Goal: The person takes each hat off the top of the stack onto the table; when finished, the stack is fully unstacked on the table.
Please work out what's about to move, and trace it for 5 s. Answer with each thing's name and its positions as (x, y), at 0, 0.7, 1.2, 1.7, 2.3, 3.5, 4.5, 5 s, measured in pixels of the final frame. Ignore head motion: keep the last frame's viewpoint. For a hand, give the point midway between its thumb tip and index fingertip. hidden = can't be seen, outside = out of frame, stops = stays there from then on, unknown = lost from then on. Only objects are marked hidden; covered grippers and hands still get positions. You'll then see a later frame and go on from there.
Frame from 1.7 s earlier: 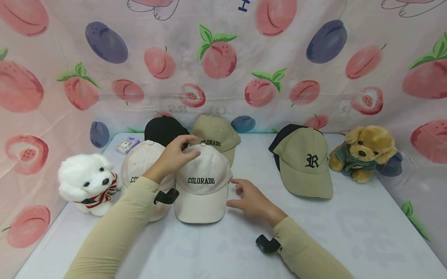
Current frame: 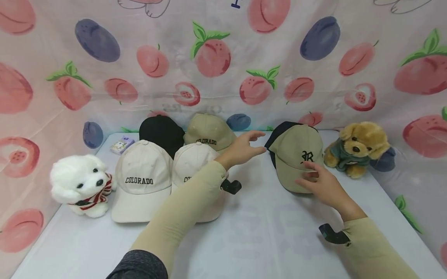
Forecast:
khaki cap with black gothic R: (300, 157) (301, 158) (301, 159) (299, 164) (298, 174) (289, 184) (270, 182) (261, 180)
left hand: (267, 141) (280, 145) (280, 147) (280, 147) (282, 150) (284, 151) (268, 148) (260, 147)
right hand: (299, 170) (315, 170) (313, 171) (314, 177) (314, 186) (308, 188) (289, 190) (280, 188)

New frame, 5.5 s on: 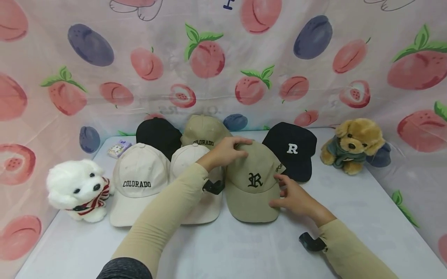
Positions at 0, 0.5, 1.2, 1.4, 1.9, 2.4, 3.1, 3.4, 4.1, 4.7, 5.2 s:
khaki cap with black gothic R: (253, 181) (247, 182) stops
navy cap with white R: (291, 150) (291, 150) (291, 150) (291, 150) (291, 150) (291, 150) (291, 150) (291, 150) (288, 147) (281, 140) (268, 137)
left hand: (252, 148) (246, 149) (243, 151) (241, 151) unknown
right hand: (272, 188) (267, 190) (265, 191) (264, 190) (264, 191) (267, 190) (289, 177) (300, 173) (299, 165) (294, 157) (283, 153)

